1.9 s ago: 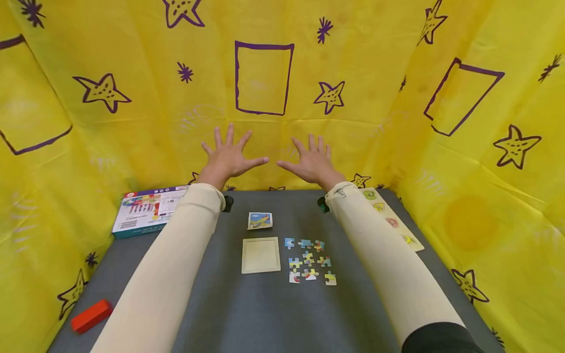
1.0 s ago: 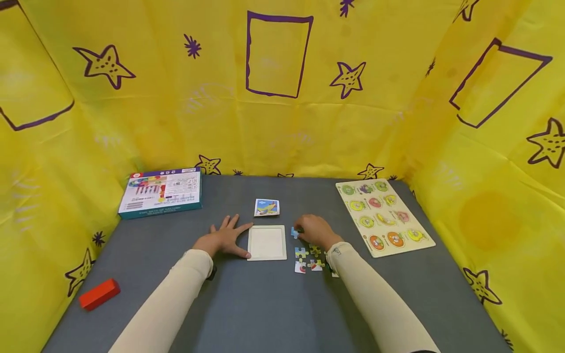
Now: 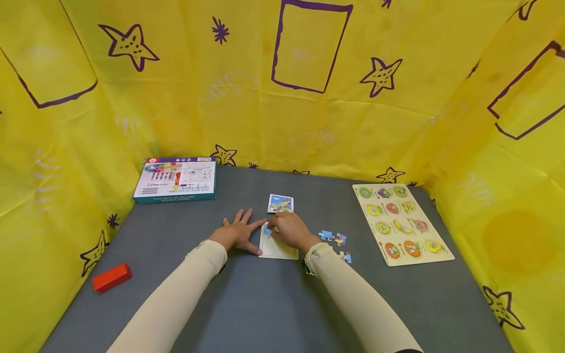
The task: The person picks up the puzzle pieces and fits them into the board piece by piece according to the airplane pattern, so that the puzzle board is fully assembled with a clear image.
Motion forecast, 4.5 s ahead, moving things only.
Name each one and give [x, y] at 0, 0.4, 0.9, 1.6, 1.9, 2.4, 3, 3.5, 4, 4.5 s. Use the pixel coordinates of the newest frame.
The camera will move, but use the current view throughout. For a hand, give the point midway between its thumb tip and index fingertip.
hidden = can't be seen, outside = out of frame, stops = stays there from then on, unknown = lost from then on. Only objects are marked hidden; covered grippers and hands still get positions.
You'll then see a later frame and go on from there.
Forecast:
blue sky edge puzzle piece: [327, 235] [327, 235] [325, 233] [320, 232] [298, 228] [277, 231] stops
airplane tail corner puzzle piece: [340, 239] [340, 239] [340, 239] [340, 239] [340, 239] [340, 239] [340, 239] [339, 238] [338, 238] [328, 235]
right hand: [265, 232] [273, 227] [323, 231] [317, 233] [297, 230] [274, 232] [277, 231] [323, 231] [334, 238] [324, 235]

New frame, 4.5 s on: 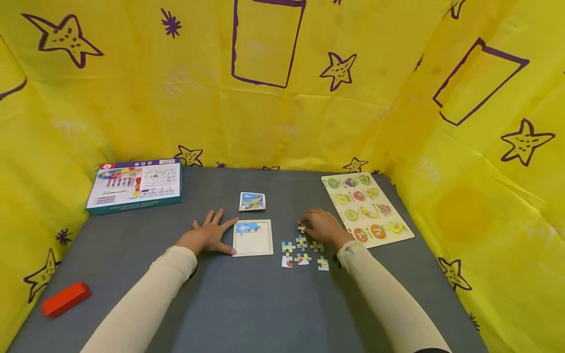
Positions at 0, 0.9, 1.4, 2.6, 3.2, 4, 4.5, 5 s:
airplane tail corner puzzle piece: [302, 228] [265, 229] stops
airplane nose puzzle piece: [288, 247] [288, 247] [288, 247] [288, 247] [272, 238] [244, 236] stops
right hand: [298, 228] [259, 233] [258, 232] [283, 247] [268, 239] [240, 239] [239, 239] [270, 235]

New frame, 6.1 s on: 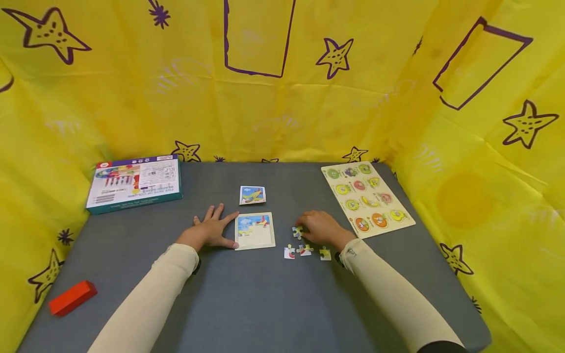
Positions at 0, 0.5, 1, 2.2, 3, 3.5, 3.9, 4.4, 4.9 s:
yellow airplane body puzzle piece: [298, 232] [269, 229] [255, 230] stops
blue and yellow edge puzzle piece: hidden hidden hidden hidden [318, 236] [302, 230] [269, 228] [264, 230] [263, 229]
right hand: [295, 233] [270, 229] [252, 232] [264, 227] [318, 237] [303, 231] [270, 229] [261, 233] [260, 233]

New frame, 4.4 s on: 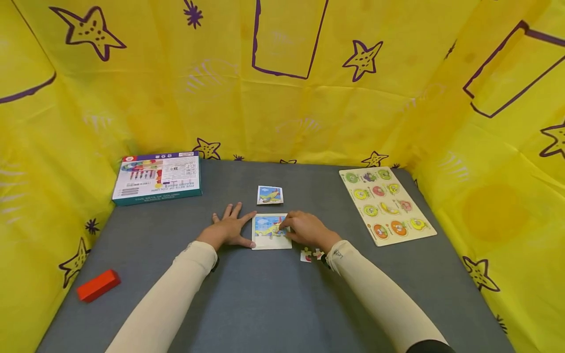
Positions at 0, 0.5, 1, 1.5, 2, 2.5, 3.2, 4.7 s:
white and red corner puzzle piece: [305, 256] [305, 256] [305, 256] [306, 254] [275, 240] [260, 240] stops
white, red and yellow puzzle piece: [318, 254] [318, 254] [318, 254] [318, 254] [318, 254] [318, 254] [318, 254] [272, 238]
right hand: [279, 234] [279, 234] [299, 244] [301, 256] [272, 243] [258, 243] [298, 239] [270, 242]

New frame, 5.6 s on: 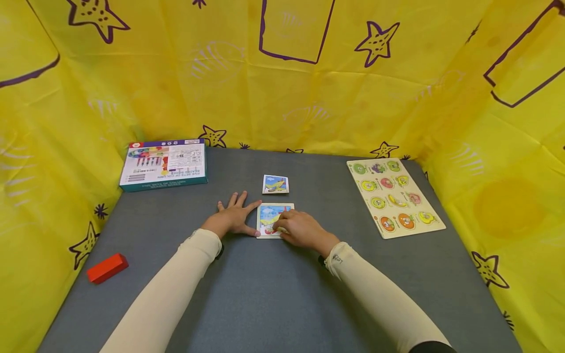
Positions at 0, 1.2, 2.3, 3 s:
yellow-green corner puzzle piece: [347, 249] [347, 249] [304, 233] [289, 231]
right hand: [274, 234] [328, 236] [299, 237] [280, 233]

